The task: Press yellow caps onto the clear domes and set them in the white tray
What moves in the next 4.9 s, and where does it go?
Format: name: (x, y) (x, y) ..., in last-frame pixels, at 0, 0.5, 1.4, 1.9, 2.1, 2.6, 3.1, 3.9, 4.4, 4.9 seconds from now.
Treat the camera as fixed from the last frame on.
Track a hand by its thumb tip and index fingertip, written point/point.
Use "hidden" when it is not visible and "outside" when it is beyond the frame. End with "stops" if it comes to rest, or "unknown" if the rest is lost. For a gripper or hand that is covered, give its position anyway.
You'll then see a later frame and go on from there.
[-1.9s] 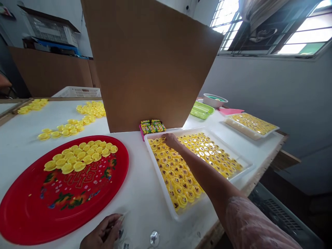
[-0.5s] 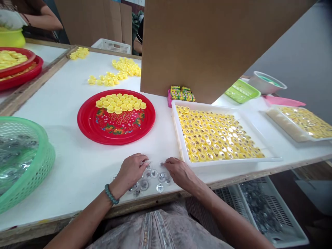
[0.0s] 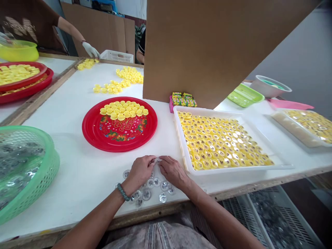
clear printed dome: (158, 160) (154, 159) (152, 159) (156, 155) (157, 155) (167, 158) (170, 162) (166, 157) (158, 155) (151, 153)
yellow plastic cap: hidden hidden hidden (123, 116) (122, 118) (154, 143) (156, 151) (155, 151) (150, 154) (150, 154)
left hand: (154, 162)/(159, 159) (153, 158)/(153, 157) (155, 157)/(152, 149) (122, 117)/(126, 112) (122, 119)/(125, 115) (153, 143)/(153, 141) (145, 145)/(144, 142) (156, 154)/(159, 151) (148, 156)/(150, 154) (146, 153)/(150, 152)
right hand: (162, 166)/(159, 168) (157, 160)/(156, 158) (155, 163)/(151, 156) (154, 159)/(154, 152) (155, 158)/(154, 152) (164, 162)/(163, 155) (168, 165)/(168, 158) (164, 161)/(163, 154) (157, 159)/(155, 152) (153, 154)/(149, 153)

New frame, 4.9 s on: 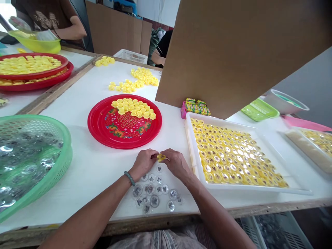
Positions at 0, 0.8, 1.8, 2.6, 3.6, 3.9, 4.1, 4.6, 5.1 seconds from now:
yellow plastic cap: (160, 158) (167, 158) hidden hidden hidden hidden hidden hidden hidden
left hand: (156, 157)/(160, 157) (163, 154)/(159, 148) (150, 162)/(151, 159) (164, 159)/(163, 156) (164, 164)/(165, 163) (165, 158)/(161, 161) (167, 152)/(165, 156) (143, 115)/(141, 112) (144, 118)/(143, 116)
right hand: (164, 159)/(159, 158) (167, 160)/(168, 156) (177, 161)/(170, 157) (166, 161)/(163, 161) (171, 165)/(167, 167) (168, 164)/(166, 154) (166, 159)/(165, 149) stops

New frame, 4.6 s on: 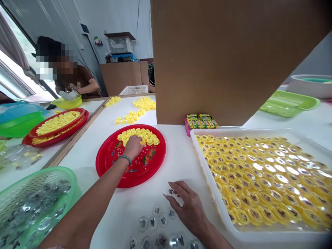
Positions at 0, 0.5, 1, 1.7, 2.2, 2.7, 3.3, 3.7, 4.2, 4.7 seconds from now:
clear printed dome: (171, 192) (173, 195) (177, 194) (165, 195) (165, 196) (166, 195) (212, 143) hidden hidden hidden
yellow plastic cap: (143, 142) (147, 146) (158, 166) (164, 196) (165, 198) (166, 198) (212, 144) hidden hidden hidden
clear printed dome: hidden hidden hidden hidden hidden hidden hidden hidden (168, 207) (169, 197)
left hand: (144, 144)/(143, 141) (147, 147)/(145, 144) (155, 168)/(159, 163) (161, 198)/(165, 186) (164, 196)/(165, 187) (170, 196)/(166, 185) (168, 197)/(164, 192) (162, 206)/(163, 200) (165, 212)/(169, 203) (167, 202)/(167, 195)
right hand: (171, 196)/(168, 184) (171, 198)/(168, 186) (176, 201)/(173, 188) (170, 198)/(164, 195) (169, 196)/(168, 199) (171, 200)/(169, 200) (212, 146)/(210, 144) (201, 166)/(195, 160) (172, 209)/(167, 208) (172, 198)/(170, 198)

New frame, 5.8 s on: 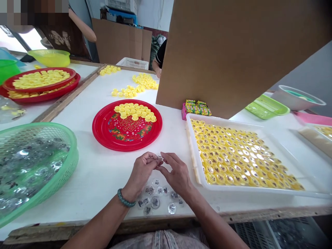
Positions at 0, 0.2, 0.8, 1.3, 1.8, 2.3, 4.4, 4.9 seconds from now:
clear printed dome: (160, 159) (161, 159) (168, 154) (169, 153) (171, 161) (166, 164) (206, 131) (209, 122)
yellow plastic cap: hidden hidden (150, 119) (149, 120) (160, 151) (159, 163) (205, 131) (209, 122)
left hand: (161, 159)/(159, 159) (161, 158)/(161, 156) (152, 123)/(152, 121) (148, 121)/(148, 120) (160, 151)/(162, 147) (158, 157)/(157, 161) unknown
right hand: (161, 165)/(160, 154) (162, 162)/(158, 154) (167, 156)/(166, 149) (168, 158)/(168, 151) (169, 166)/(171, 158) (168, 168)/(165, 160) (206, 134)/(204, 129) (206, 123)/(208, 121)

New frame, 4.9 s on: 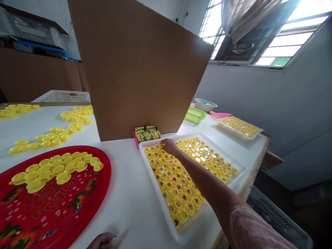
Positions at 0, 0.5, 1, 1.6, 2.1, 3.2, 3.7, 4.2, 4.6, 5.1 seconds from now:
clear printed dome: hidden hidden hidden outside outside outside (115, 246) (112, 248) (116, 244) (124, 239)
yellow plastic cap: hidden hidden (96, 167) (96, 167) (96, 167) (96, 167) (96, 168) (97, 169) (97, 170) (114, 240)
right hand: (160, 146)/(160, 143) (163, 153)/(158, 145) outside outside outside outside outside/(108, 242) outside/(107, 245) outside/(110, 240) (128, 244)/(120, 234)

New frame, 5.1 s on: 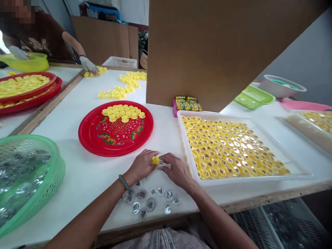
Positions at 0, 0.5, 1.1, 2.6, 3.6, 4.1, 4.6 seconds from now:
clear printed dome: (161, 163) (155, 159) (155, 162) (199, 119) hidden hidden hidden
yellow plastic cap: (155, 160) (154, 160) (155, 163) (199, 120) hidden hidden hidden
clear printed dome: hidden hidden hidden hidden (159, 181) (155, 164) (154, 158)
left hand: (157, 163)/(161, 155) (151, 161)/(154, 158) (154, 158)/(154, 154) (157, 159)/(155, 157) (153, 159)/(153, 158) (157, 159)/(159, 163) (154, 156)/(155, 150)
right hand: (163, 166)/(159, 159) (157, 161)/(154, 159) (157, 162)/(156, 162) (200, 126)/(197, 120) (159, 184)/(158, 180) (161, 165)/(153, 163) (154, 163)/(152, 154)

